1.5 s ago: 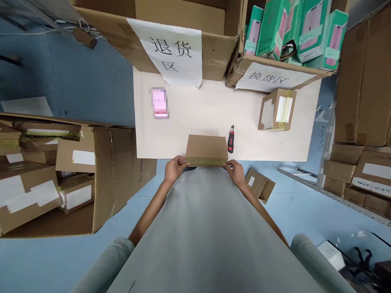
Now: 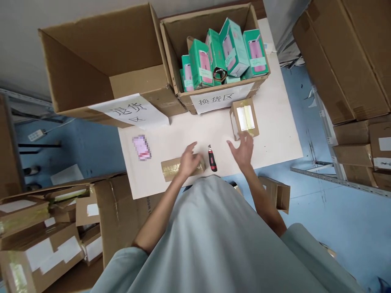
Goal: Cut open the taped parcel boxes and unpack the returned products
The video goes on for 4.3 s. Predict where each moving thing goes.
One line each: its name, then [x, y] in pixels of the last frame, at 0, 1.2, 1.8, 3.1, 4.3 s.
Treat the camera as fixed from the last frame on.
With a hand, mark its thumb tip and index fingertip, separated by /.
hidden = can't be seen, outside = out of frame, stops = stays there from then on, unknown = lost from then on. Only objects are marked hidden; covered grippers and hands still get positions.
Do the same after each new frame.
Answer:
red and black utility knife: [212, 159] [213, 158] [211, 159] [172, 173] [171, 173]
left hand: [200, 153]/[197, 143] [177, 163]/[177, 157] [166, 174]/[166, 168] stops
right hand: [226, 141]/[235, 135] [212, 158]/[215, 156] [210, 159]/[210, 161] [171, 176]/[177, 170] [174, 175]/[174, 171]

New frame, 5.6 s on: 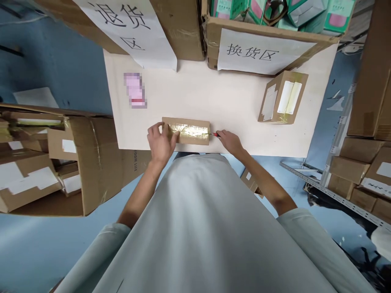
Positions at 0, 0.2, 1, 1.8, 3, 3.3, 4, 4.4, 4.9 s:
long taped cardboard parcel: [186, 131] [185, 131] [162, 132] [173, 135] [174, 135] [174, 137] [178, 138] stops
red and black utility knife: [218, 134] [216, 136] [191, 135] [196, 132] [165, 149] [168, 153] [168, 153] [173, 157] [172, 152]
left hand: [177, 133]/[170, 124] [184, 135]/[170, 122] [153, 140]/[154, 123] [161, 125]/[166, 122] [163, 129]/[165, 127] [163, 130]/[166, 128] [165, 130]/[167, 128] [165, 130]/[167, 127] [165, 128]/[166, 125]
right hand: [219, 136]/[217, 134] [217, 136]/[214, 134] [187, 131]/[192, 136] [188, 134]/[195, 132] [161, 152]/[170, 143] [163, 157]/[171, 152] [167, 159]/[174, 149] [171, 162]/[177, 152] [178, 159]/[175, 146]

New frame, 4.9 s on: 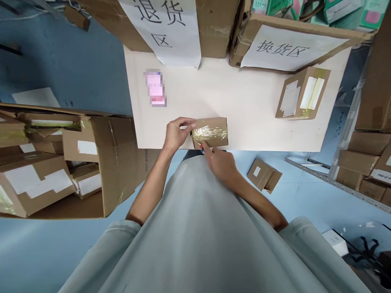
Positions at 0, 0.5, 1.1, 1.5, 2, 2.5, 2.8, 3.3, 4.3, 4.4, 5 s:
long taped cardboard parcel: [210, 133] [209, 131] [209, 131] [210, 131] [211, 130] [212, 131] [212, 130] [210, 130] [189, 131] [197, 130] [211, 129]
red and black utility knife: [203, 147] [237, 143] [229, 138] [230, 141] [228, 140] [229, 144] [230, 148] [229, 140] [221, 131] [228, 130] [219, 134]
left hand: [195, 123]/[195, 121] [223, 134]/[227, 132] [222, 135]/[228, 131] [221, 135]/[227, 133] [223, 134]/[228, 133] [222, 135]/[228, 134] [222, 133]/[228, 133] [222, 134]/[227, 130] [174, 141]/[169, 129] [182, 140]/[176, 127] [194, 134]/[191, 123]
right hand: [210, 154]/[204, 142] [236, 146]/[235, 138] [230, 144]/[232, 136] [230, 150]/[234, 139] [229, 151]/[233, 140] [231, 153]/[233, 142] [233, 158]/[233, 145] [230, 148]/[232, 140] [220, 122]/[219, 128] [226, 123]/[225, 128] [220, 137]/[218, 133]

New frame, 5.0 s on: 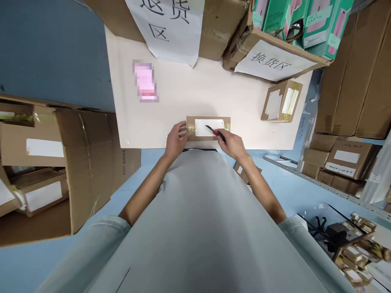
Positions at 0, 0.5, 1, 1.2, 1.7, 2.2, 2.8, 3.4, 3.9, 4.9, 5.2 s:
long taped cardboard parcel: [208, 129] [208, 130] [208, 132] [208, 132] [219, 134] [214, 130] [215, 131] [212, 131] [202, 132] [199, 126] [200, 127]
red and black utility knife: [218, 133] [200, 132] [202, 134] [210, 133] [234, 139] [234, 131] [242, 133] [241, 130] [229, 134] [209, 135] [192, 136]
left hand: [191, 133]/[187, 122] [191, 134]/[191, 127] [192, 135]/[191, 128] [191, 134]/[191, 128] [201, 135]/[201, 129] [206, 133]/[200, 124] [207, 134]/[201, 125] [201, 133]/[191, 123] [185, 134]/[184, 122] [192, 118]/[189, 114] [190, 119]/[189, 115]
right hand: [219, 136]/[215, 132] [201, 134]/[201, 132] [209, 134]/[204, 133] [217, 133]/[214, 134] [243, 141]/[235, 138] [241, 135]/[230, 130] [249, 136]/[239, 132] [240, 130]/[234, 129] [228, 129]/[223, 131] [206, 137]/[205, 132] [189, 139]/[189, 132]

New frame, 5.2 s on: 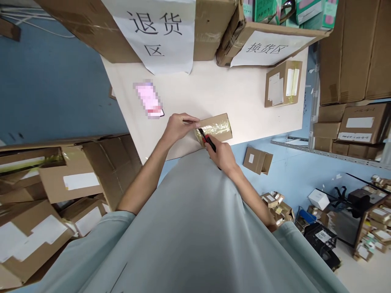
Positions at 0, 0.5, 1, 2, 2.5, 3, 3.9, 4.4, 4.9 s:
long taped cardboard parcel: [213, 129] [212, 129] [214, 132] [212, 127] [212, 130] [214, 130] [206, 136] [203, 132] [215, 126]
red and black utility knife: [208, 140] [197, 142] [205, 154] [254, 129] [246, 130] [256, 137] [291, 118] stops
left hand: [203, 125]/[200, 121] [200, 125]/[200, 121] [198, 124]/[200, 122] [224, 132]/[228, 125] [224, 133]/[228, 127] [224, 133]/[228, 125] [199, 146]/[202, 131] [201, 140]/[201, 128] [199, 132]/[196, 132]
right hand: [207, 143]/[204, 137] [204, 144]/[203, 139] [210, 159]/[207, 152] [235, 133]/[231, 129] [235, 139]/[234, 131] [241, 143]/[240, 137] [223, 122]/[218, 121] [221, 124]/[217, 123] [236, 122]/[231, 122]

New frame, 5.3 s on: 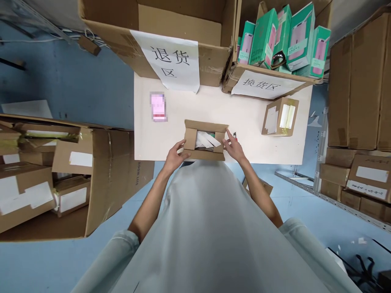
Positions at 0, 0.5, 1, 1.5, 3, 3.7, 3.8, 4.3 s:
crumpled white paper: [207, 141] [207, 141] [207, 141] [207, 141] [207, 141] [204, 142] [205, 143] [217, 139]
left hand: [190, 153]/[186, 141] [188, 155]/[190, 138] [185, 156]/[192, 149] [187, 155]/[186, 140] [192, 148]/[194, 128] [198, 146]/[203, 145] [198, 147]/[203, 147] [203, 143]/[210, 141]
right hand: [223, 139]/[225, 129] [222, 135]/[223, 128] [212, 155]/[213, 154] [223, 159]/[223, 150] [216, 147]/[216, 133] [211, 147]/[206, 141] [210, 147]/[205, 143] [214, 142]/[209, 142]

